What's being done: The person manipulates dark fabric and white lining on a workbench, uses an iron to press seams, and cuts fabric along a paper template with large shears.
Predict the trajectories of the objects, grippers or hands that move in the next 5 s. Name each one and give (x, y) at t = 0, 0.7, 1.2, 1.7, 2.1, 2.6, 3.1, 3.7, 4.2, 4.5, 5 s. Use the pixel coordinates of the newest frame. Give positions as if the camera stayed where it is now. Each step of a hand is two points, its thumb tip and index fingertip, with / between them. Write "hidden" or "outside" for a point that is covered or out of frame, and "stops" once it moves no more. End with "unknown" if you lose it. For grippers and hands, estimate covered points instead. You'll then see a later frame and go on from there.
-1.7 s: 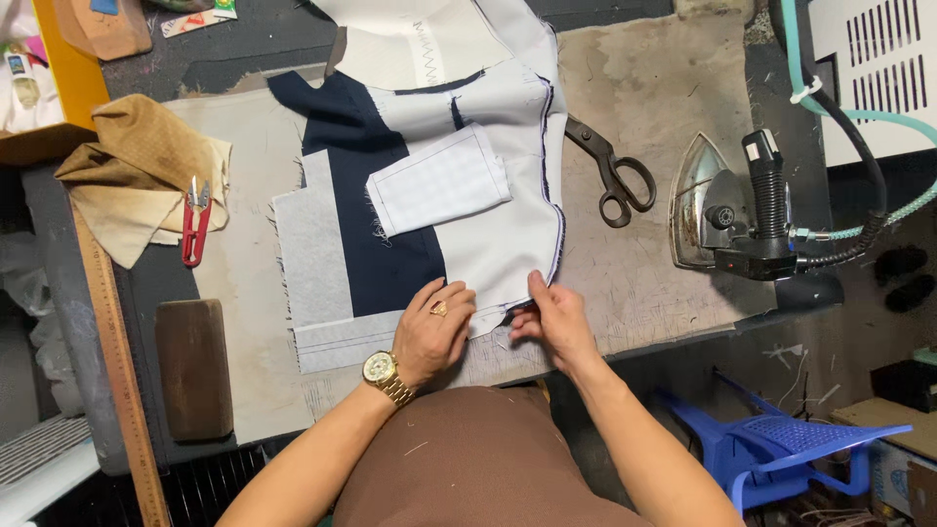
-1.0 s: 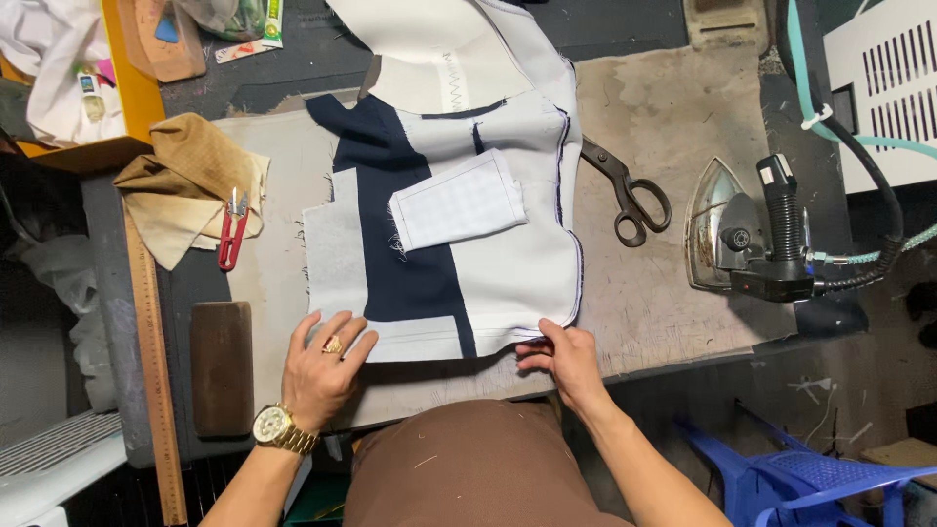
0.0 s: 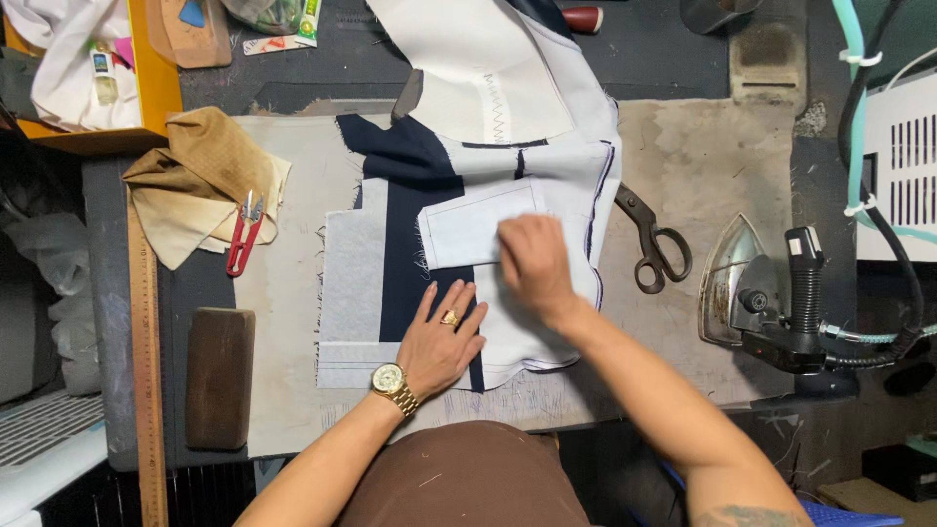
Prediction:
left hand: (482, 334)/(484, 301) (469, 210)/(456, 211) (461, 253)/(466, 236) (472, 345)/(484, 326) (455, 358)/(463, 336) (426, 296)/(428, 267) (478, 264)/(480, 222) (475, 251)/(472, 207) (304, 315)/(298, 295) (65, 361)/(73, 339) (118, 348)/(125, 341)
right hand: (503, 237)/(498, 230) (455, 358)/(454, 347) (498, 252)/(493, 235) (458, 270)/(461, 239) (452, 275)/(459, 243) (463, 257)/(468, 229) (483, 247)/(486, 223) (478, 268)/(487, 238) (445, 292)/(475, 236) (459, 286)/(483, 254) (506, 307)/(505, 316)

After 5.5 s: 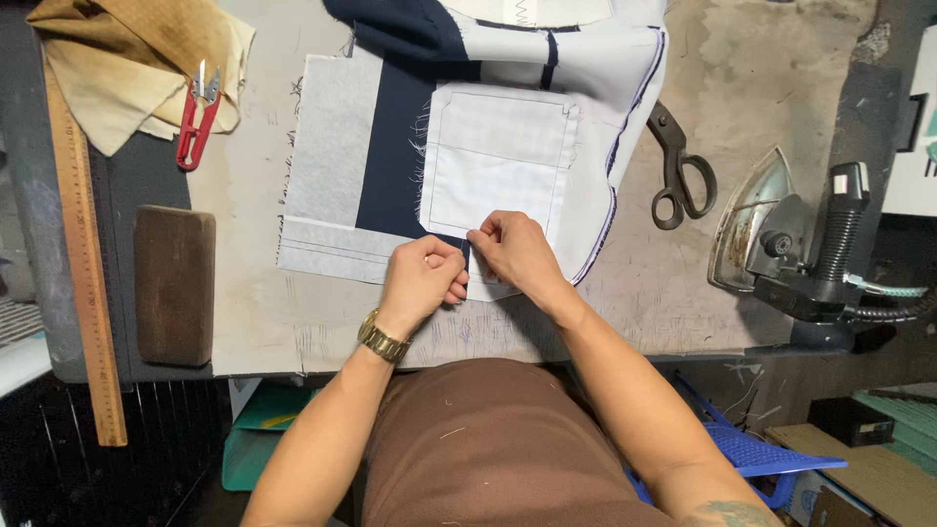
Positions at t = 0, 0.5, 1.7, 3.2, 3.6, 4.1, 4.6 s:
right hand: (471, 238)/(480, 248) (472, 238)/(479, 249) (536, 215)/(531, 227) (468, 237)/(479, 236) stops

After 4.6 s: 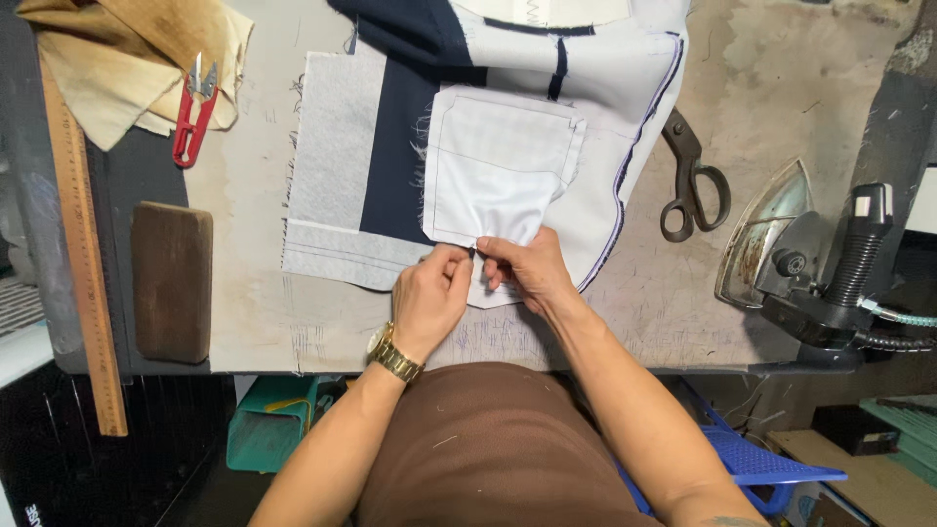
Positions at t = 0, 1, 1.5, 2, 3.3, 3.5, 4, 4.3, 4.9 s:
sewing needle with white thread: (473, 253) (379, 210) (322, 217) (472, 267) (473, 258) (471, 256) (431, 220) (323, 207) (466, 263)
left hand: (460, 261)/(464, 264) (365, 187)/(367, 190) (304, 196)/(304, 197) (465, 268)/(470, 268) (461, 266)/(464, 268) (462, 265)/(462, 267) (420, 196)/(428, 201) (298, 184)/(303, 187) (455, 266)/(459, 262)

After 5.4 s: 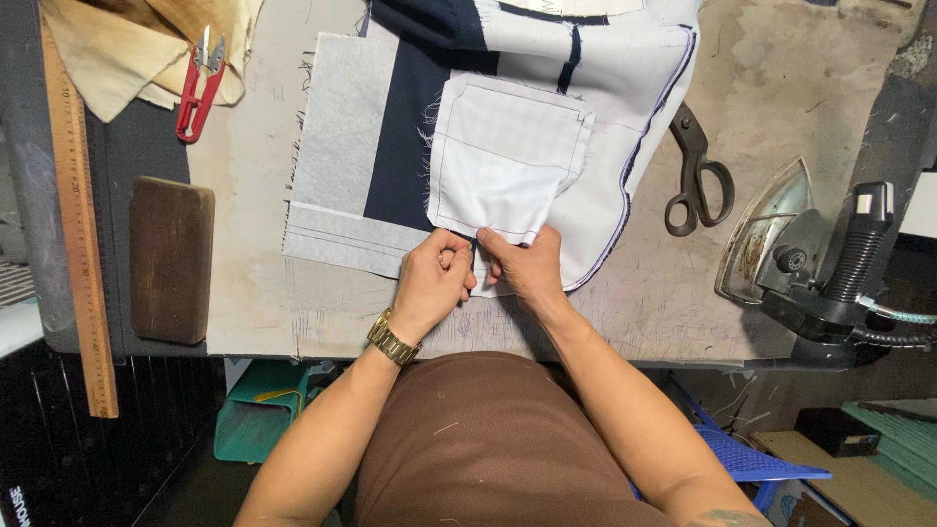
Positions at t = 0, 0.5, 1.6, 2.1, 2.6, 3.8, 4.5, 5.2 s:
sewing needle with white thread: (474, 246) (474, 241) hidden (333, 189) (471, 248) (463, 243) (403, 205) (471, 251)
left hand: (466, 253)/(471, 251) (463, 248)/(471, 246) (484, 222)/(485, 231) (310, 170)/(313, 172) (461, 254)/(469, 253) (460, 255)/(460, 258) (384, 182)/(389, 185) (461, 256)/(466, 255)

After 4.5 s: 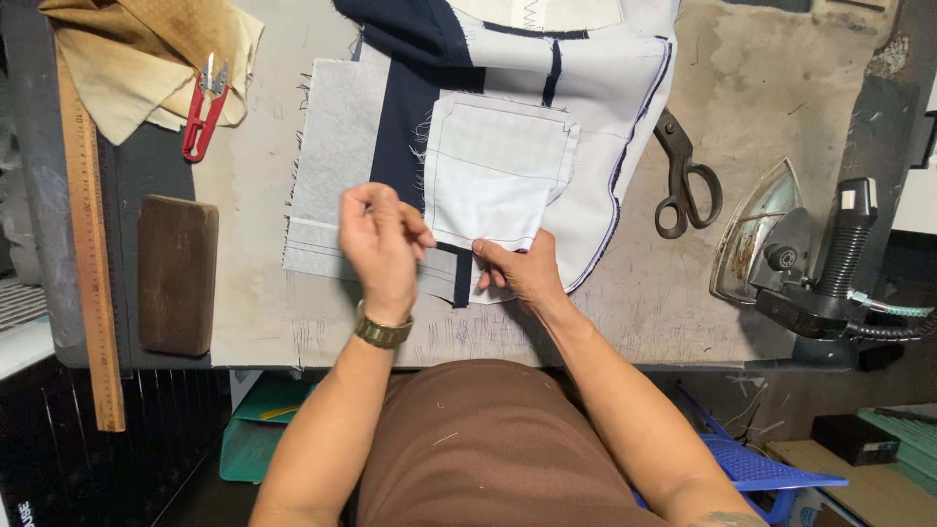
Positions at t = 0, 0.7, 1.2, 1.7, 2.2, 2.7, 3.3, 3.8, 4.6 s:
sewing needle with white thread: (398, 214) (467, 257) (468, 256) (472, 250) (468, 245) (367, 190) (466, 255) (464, 250) (460, 248)
left hand: (379, 193)/(384, 195) (457, 262)/(462, 262) (459, 260)/(466, 259) (461, 248)/(465, 256) (473, 249)/(465, 244) (348, 173)/(352, 174) (456, 265)/(463, 261) (453, 259)/(461, 254) (453, 259)/(455, 257)

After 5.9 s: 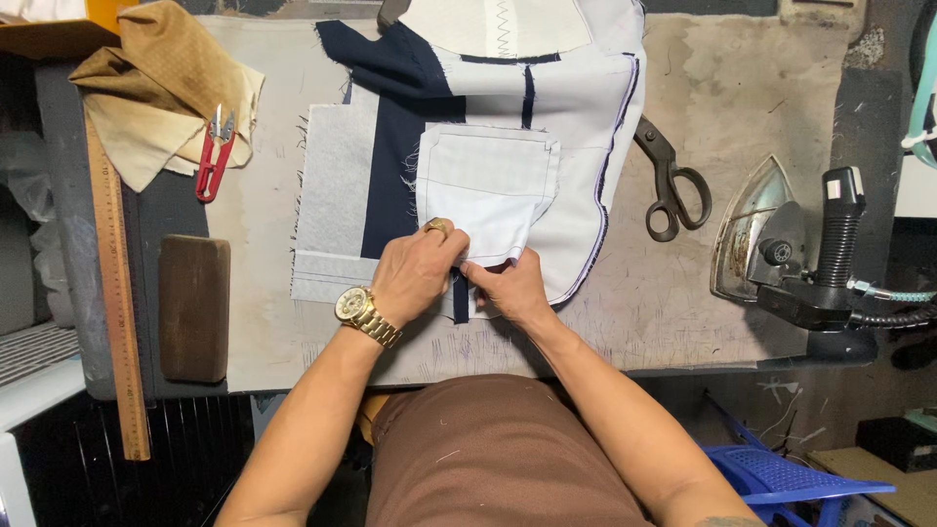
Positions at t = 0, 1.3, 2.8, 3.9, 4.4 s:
large dark tailor's shears: (668, 177) (668, 177) (680, 177) (530, 328) (529, 327)
sewing needle with white thread: (463, 256) hidden (418, 297) (429, 314) (361, 294)
left hand: (454, 248)/(457, 252) (467, 246)/(466, 252) (424, 302)/(428, 291) (422, 318)/(428, 315) (344, 305)/(348, 293)
right hand: (460, 265)/(475, 267) (455, 265)/(470, 271) (640, 138)/(646, 118) (487, 306)/(508, 322) (490, 304)/(503, 326)

